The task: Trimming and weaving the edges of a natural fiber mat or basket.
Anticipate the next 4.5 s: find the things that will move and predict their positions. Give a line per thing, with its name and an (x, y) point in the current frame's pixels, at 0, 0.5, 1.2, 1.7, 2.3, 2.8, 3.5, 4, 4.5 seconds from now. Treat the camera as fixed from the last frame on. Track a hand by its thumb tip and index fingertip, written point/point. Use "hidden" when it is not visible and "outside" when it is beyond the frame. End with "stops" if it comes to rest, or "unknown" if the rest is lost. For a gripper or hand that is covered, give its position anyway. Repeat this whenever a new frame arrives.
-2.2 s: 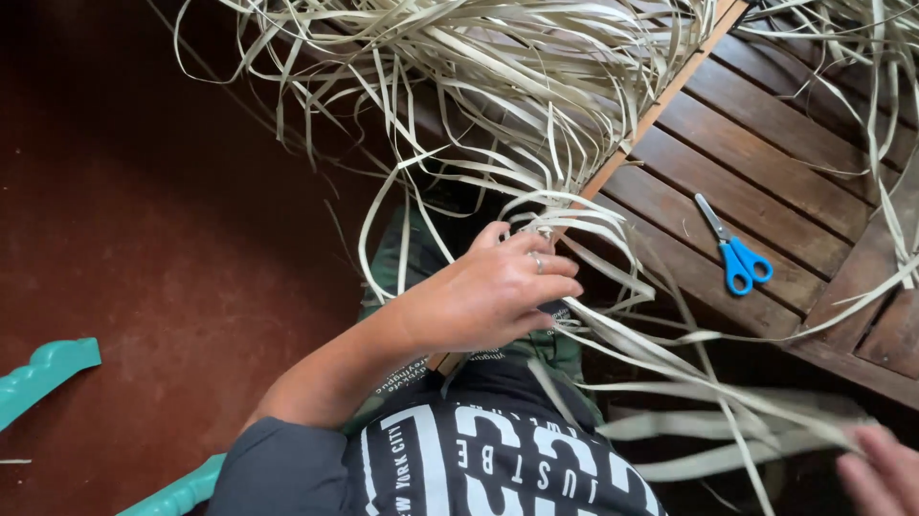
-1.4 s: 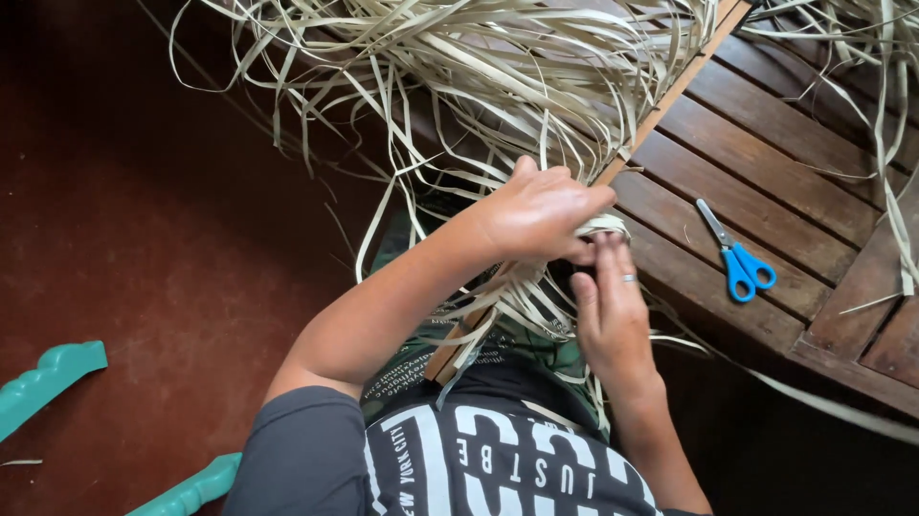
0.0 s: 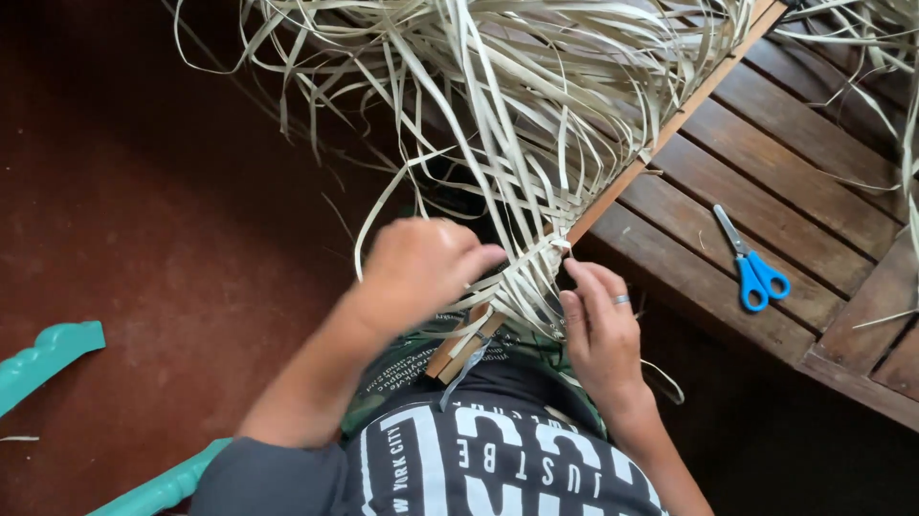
pale woven fiber piece with loose strands: (543, 236) (541, 239) (540, 242) (540, 244) (530, 209) (530, 218) (554, 207) (534, 246) (544, 249)
long pale fiber strip: hidden hidden hidden hidden hidden (471, 190) (777, 206) (758, 233) (796, 238)
left hand: (504, 253)/(466, 261) (501, 286)/(499, 280) (514, 284)/(493, 284) (506, 255)/(503, 278) (505, 291)/(520, 290) (521, 317)/(531, 332) (527, 254)/(547, 247) (526, 172)/(520, 129) (405, 52)/(324, 31)
right hand: (568, 291)/(571, 260) (563, 259)/(555, 247) (539, 331)/(548, 289) (847, 294)/(860, 379) (518, 243)/(514, 245) (554, 209)/(553, 208) (838, 214)/(847, 204) (777, 241)/(798, 241) (820, 234)/(847, 229)

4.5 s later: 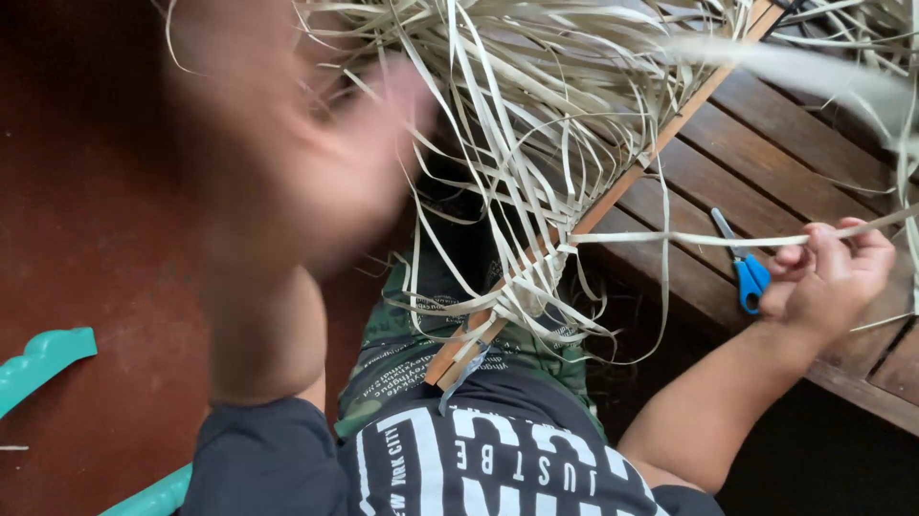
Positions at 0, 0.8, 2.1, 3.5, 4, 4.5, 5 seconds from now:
left hand: (409, 53)/(327, 31) (505, 294)/(498, 278) (515, 288)/(514, 280) (522, 280)/(512, 244) (522, 268)/(514, 245) (529, 269)/(521, 235) (520, 265)/(530, 231)
right hand: (819, 235)/(847, 229) (558, 296)/(601, 252) (543, 292)/(550, 281) (541, 318)/(557, 319) (552, 286)/(569, 273) (556, 285)/(567, 278) (540, 252)/(558, 186)

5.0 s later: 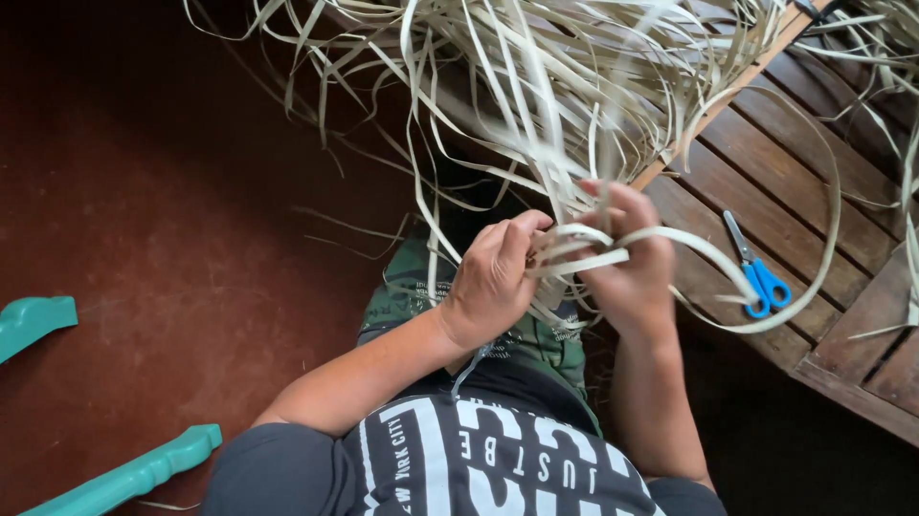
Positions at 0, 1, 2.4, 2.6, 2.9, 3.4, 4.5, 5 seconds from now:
pale woven fiber piece with loose strands: (567, 229) (581, 219) (606, 214) (583, 224) (571, 227) (549, 234) (584, 228) (587, 222)
left hand: (537, 257)/(552, 222) (552, 257)/(569, 202) (586, 230)/(572, 221) (613, 160)/(622, 144) unknown
right hand: (560, 244)/(585, 179) (584, 230)/(594, 201) (599, 307)/(596, 292) (584, 294)/(580, 286) (613, 323)/(583, 309) (636, 352)/(645, 313) (620, 186)/(638, 207) (611, 288)/(616, 265)

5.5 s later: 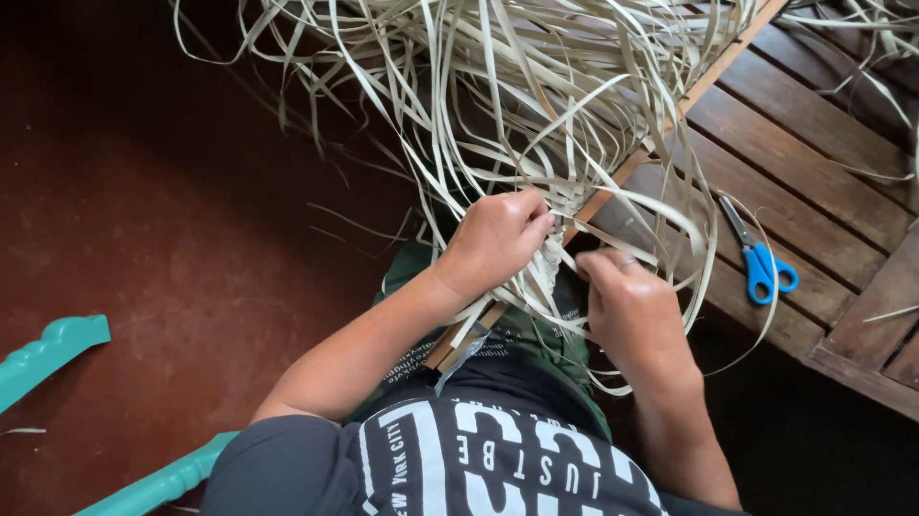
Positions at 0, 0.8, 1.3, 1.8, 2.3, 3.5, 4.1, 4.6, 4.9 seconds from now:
pale woven fiber piece with loose strands: (560, 212) (560, 213) (564, 215) (560, 215) (561, 214) (558, 216) (531, 244) stops
left hand: (551, 220)/(538, 226) (525, 229)/(530, 244) (520, 230)/(527, 248) (532, 231)/(534, 246) (546, 237)/(537, 235) (535, 230)/(545, 241) (487, 228)/(456, 261) (501, 274)/(482, 277) (485, 264)/(473, 260)
right hand: (595, 273)/(580, 261) (594, 252)/(589, 230) (619, 234)/(631, 225) (589, 236)/(596, 225) (609, 220)/(613, 209) (569, 237)/(576, 234) (556, 229)/(572, 225) (557, 222)/(576, 217) (555, 222)/(575, 215)

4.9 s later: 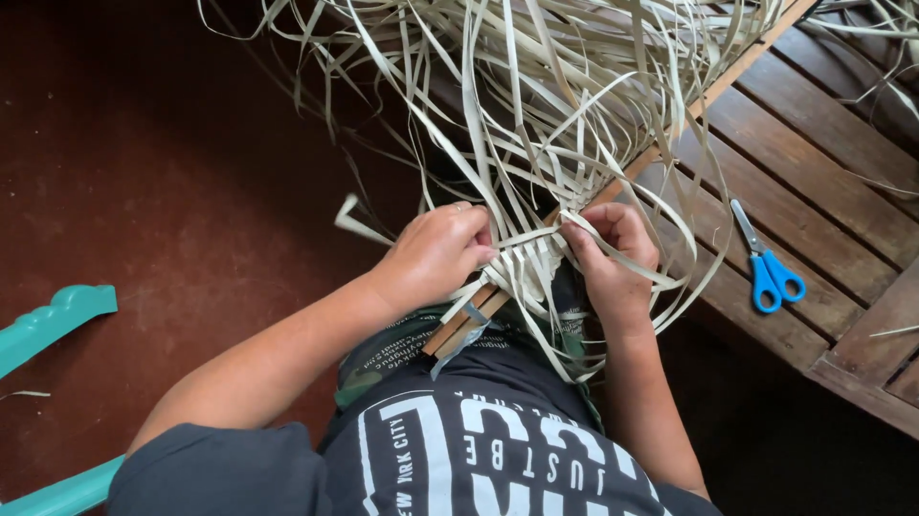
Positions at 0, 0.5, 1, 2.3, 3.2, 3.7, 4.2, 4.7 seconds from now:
pale woven fiber piece with loose strands: (534, 244) (544, 242) (550, 232) (564, 211) (564, 214) (568, 210) (565, 201) (573, 205)
left hand: (490, 257)/(478, 252) (527, 247)/(510, 261) (534, 245)/(529, 238) (530, 206)/(517, 222) (543, 223)/(516, 234) (540, 224)/(527, 230) (545, 228)/(527, 233) (554, 224)/(533, 225)
right hand: (562, 218)/(582, 213) (566, 220)/(592, 200) (569, 245)/(569, 252) (569, 254)/(589, 224) (533, 267)/(541, 259) (595, 247)/(606, 217) (569, 201)/(574, 202) (564, 267)/(572, 256)

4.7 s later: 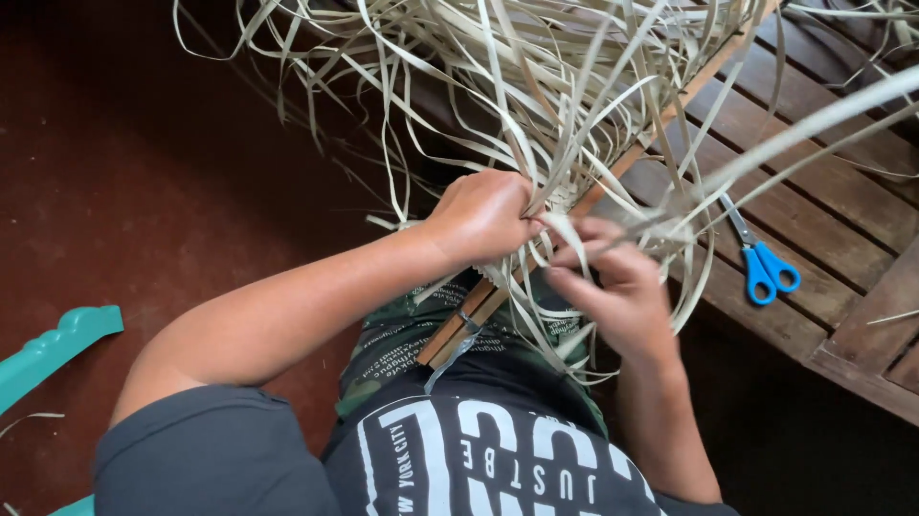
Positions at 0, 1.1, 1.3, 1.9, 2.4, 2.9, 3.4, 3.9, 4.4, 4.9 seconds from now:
pale woven fiber piece with loose strands: (556, 208) (567, 204) (565, 207) (567, 204) (569, 205) (570, 203) (571, 205) (568, 196) (534, 226) (535, 224)
left hand: (538, 227)/(518, 229) (541, 231)/(531, 233) (535, 224)/(529, 232) (544, 221)/(521, 230) (538, 223)/(529, 232) (543, 225)/(529, 230) (523, 209)/(534, 229) (562, 213)/(535, 214) (514, 43)/(496, 44) (533, 225)/(488, 225)
right hand: (549, 272)/(555, 261) (563, 221)/(559, 223) (595, 260)/(605, 252) (543, 239)/(556, 228) (565, 215)/(570, 214) (569, 210)/(578, 216) (898, 308)/(895, 293) (540, 291)/(561, 265) (535, 273)/(546, 281) (565, 253)/(582, 231)

